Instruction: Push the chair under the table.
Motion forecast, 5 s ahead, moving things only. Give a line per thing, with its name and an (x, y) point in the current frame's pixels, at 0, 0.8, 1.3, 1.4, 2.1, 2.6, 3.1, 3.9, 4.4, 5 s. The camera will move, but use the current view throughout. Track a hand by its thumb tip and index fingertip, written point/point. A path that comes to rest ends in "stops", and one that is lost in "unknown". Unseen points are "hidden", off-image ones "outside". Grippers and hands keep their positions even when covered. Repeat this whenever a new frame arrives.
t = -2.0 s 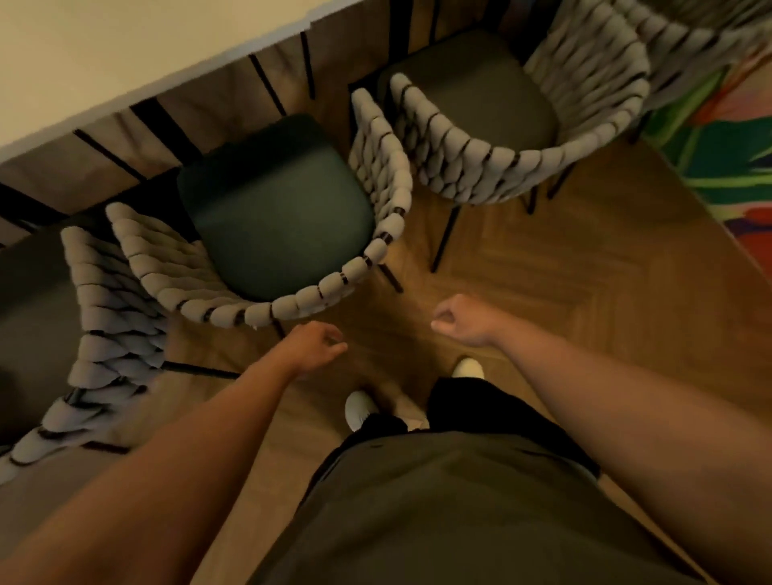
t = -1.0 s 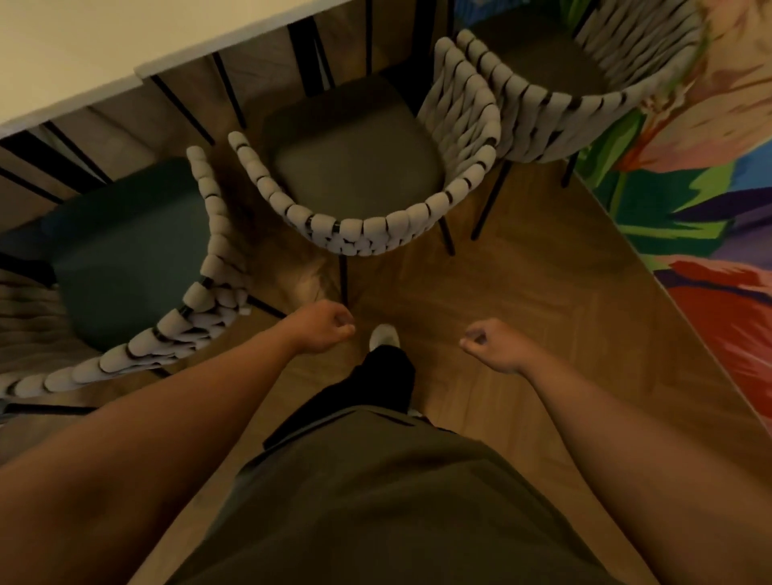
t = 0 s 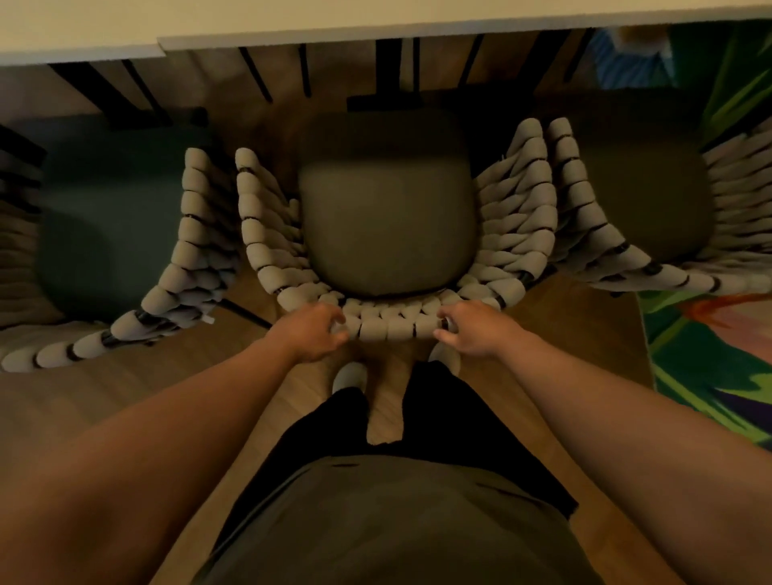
left hand: (349, 329)/(344, 321) (380, 343)/(372, 312) (370, 335)/(364, 305) (370, 334)/(363, 304) (378, 338)/(377, 328) (506, 368)/(497, 357) (669, 388)/(649, 377) (710, 268)/(686, 266) (693, 269)/(647, 277) (680, 267)/(634, 259)
right hand: (433, 331)/(438, 319) (434, 334)/(435, 310) (422, 333)/(430, 309) (422, 333)/(433, 311) (465, 351)/(469, 337) (598, 429)/(592, 422) (738, 443)/(720, 435) outside outside outside

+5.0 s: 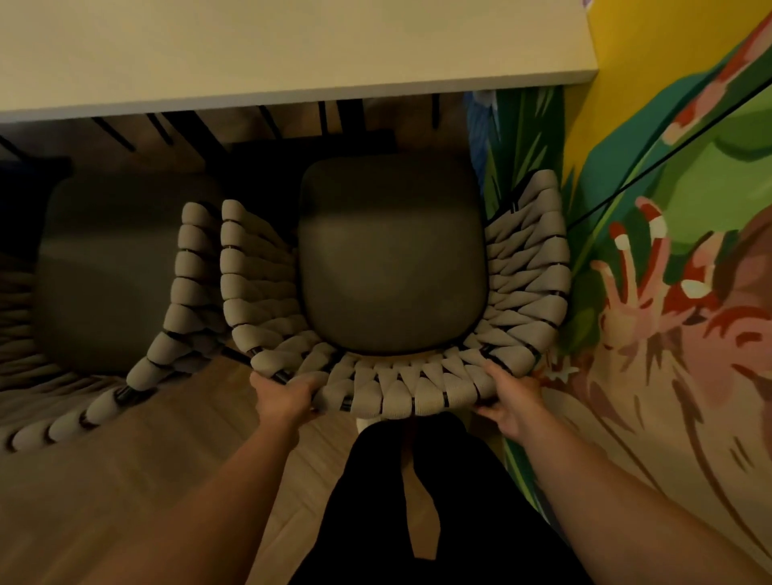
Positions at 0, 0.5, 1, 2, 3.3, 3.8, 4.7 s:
left hand: (319, 377)/(280, 363) (305, 371)/(287, 355) (303, 360)/(281, 336) (313, 294)/(266, 262) (391, 330)/(356, 317) (384, 348)/(369, 313) (394, 333)/(365, 311)
right hand: (479, 362)/(490, 365) (487, 363)/(488, 346) (496, 357)/(499, 334) (487, 293)/(517, 287) (431, 327)/(460, 309) (430, 338)/(466, 320) (435, 317)/(484, 311)

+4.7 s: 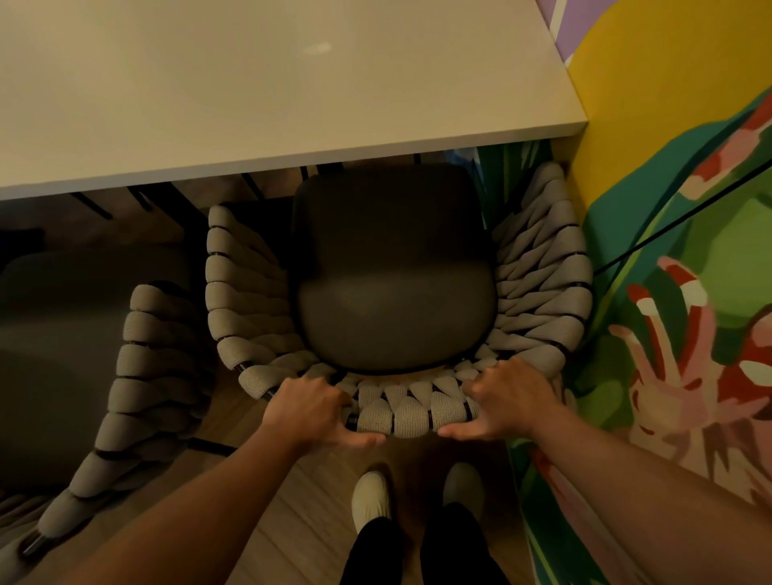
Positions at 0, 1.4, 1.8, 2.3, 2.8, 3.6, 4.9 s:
woven chair with olive seat: (72, 392) (72, 392) (72, 392) (72, 392) (70, 390) (96, 394) (99, 332)
left hand: (385, 441)/(350, 403) (334, 512)/(336, 460) outside/(162, 583) outside outside outside outside
right hand: (435, 415)/(494, 402) (425, 471)/(432, 440) (256, 555)/(279, 504) outside/(5, 580) outside/(67, 527) (65, 475)/(127, 471) (122, 365)/(152, 358)

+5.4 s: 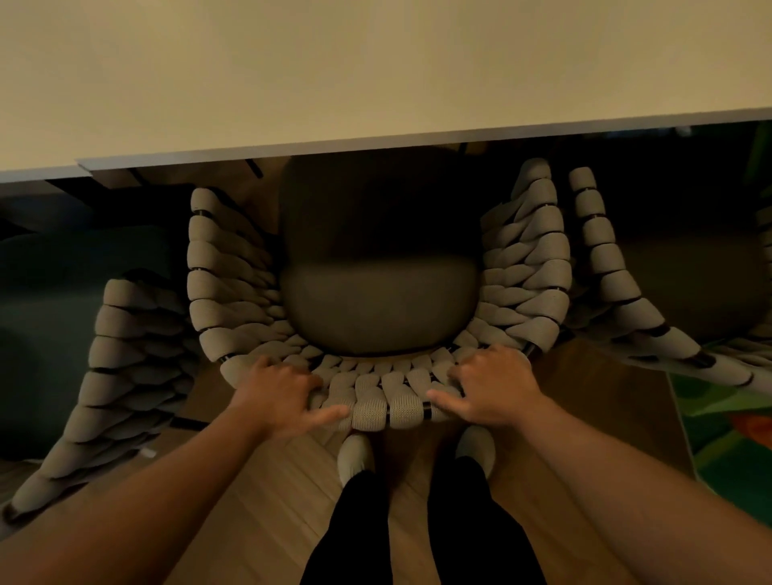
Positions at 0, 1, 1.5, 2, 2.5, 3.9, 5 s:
woven chair with dark green seat: (66, 362) (66, 362) (66, 362) (66, 362) (66, 362) (50, 376) (52, 370)
left hand: (348, 407)/(324, 385) (348, 439)/(324, 402) (339, 442)/(330, 401) (230, 542)/(238, 520) outside outside outside
right hand: (424, 390)/(467, 392) (427, 437)/(477, 413) (432, 431)/(447, 400) (384, 509)/(391, 482) (240, 561)/(252, 539) (1, 488)/(39, 487) (66, 428)/(86, 412)

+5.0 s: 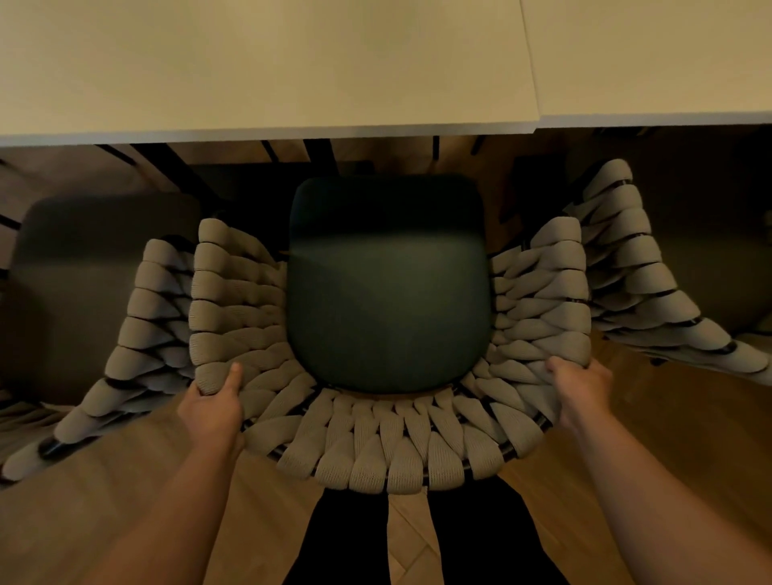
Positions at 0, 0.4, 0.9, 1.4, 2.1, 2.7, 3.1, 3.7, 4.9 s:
woven chair with dark green seat: (391, 320) (391, 286) (388, 279) (393, 277) (396, 275) (403, 265) stops
woven chair with gray-brown seat: (78, 326) (78, 326) (78, 326) (78, 326) (78, 326) (78, 326) (78, 326) (78, 326) (94, 325)
left hand: (237, 362)/(229, 366) (252, 303)/(240, 308) (339, 349)/(328, 347) (359, 381)/(327, 366) (361, 379)/(330, 368) (356, 384)/(349, 354) (259, 451)/(266, 436) (97, 575)/(113, 559) outside
right hand: (545, 362)/(556, 349) (538, 299)/(551, 294) (495, 328)/(501, 321) (445, 368)/(487, 372) (448, 368)/(494, 375) (449, 371)/(464, 376) (408, 427)/(407, 415) (269, 469)/(274, 470) (11, 442)/(60, 437)

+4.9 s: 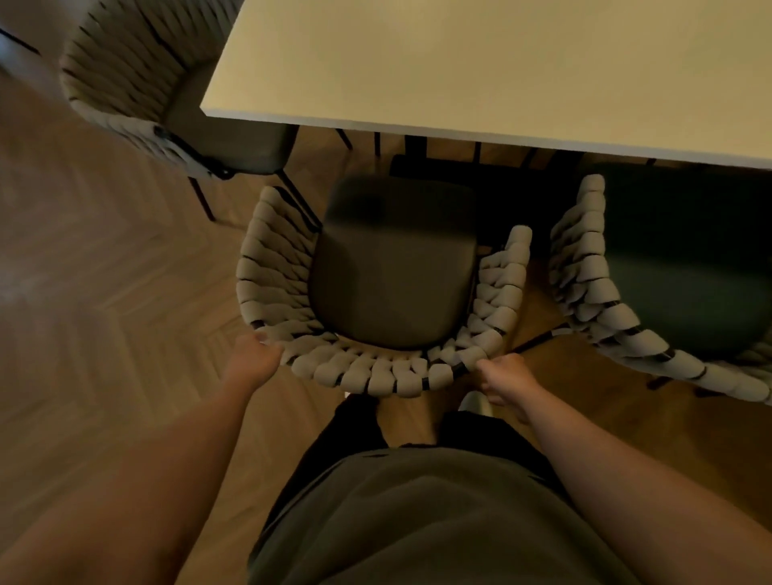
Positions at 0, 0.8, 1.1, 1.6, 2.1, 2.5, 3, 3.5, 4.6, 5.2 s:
woven chair with gray-brown seat: (388, 283) (388, 291) (386, 295) (394, 266) (402, 253) (404, 247) (406, 244) (409, 243) (408, 230) (406, 231)
left hand: (278, 342)/(277, 345) (272, 290)/(260, 289) (269, 291)/(262, 291) (279, 254)/(272, 253) (299, 240)/(291, 237) (300, 237)/(292, 233) (305, 231)/(297, 233) (309, 234)/(302, 235) (364, 292)/(330, 302) (360, 292)/(343, 306)
right hand: (478, 364)/(485, 369) (463, 333)/(484, 352) (470, 343)/(474, 347) (485, 311)/(489, 312) (499, 278)/(507, 287) (502, 283)/(509, 292) (503, 275)/(519, 288) (511, 276)/(528, 289) (430, 296)/(456, 321) (426, 295)/(448, 327)

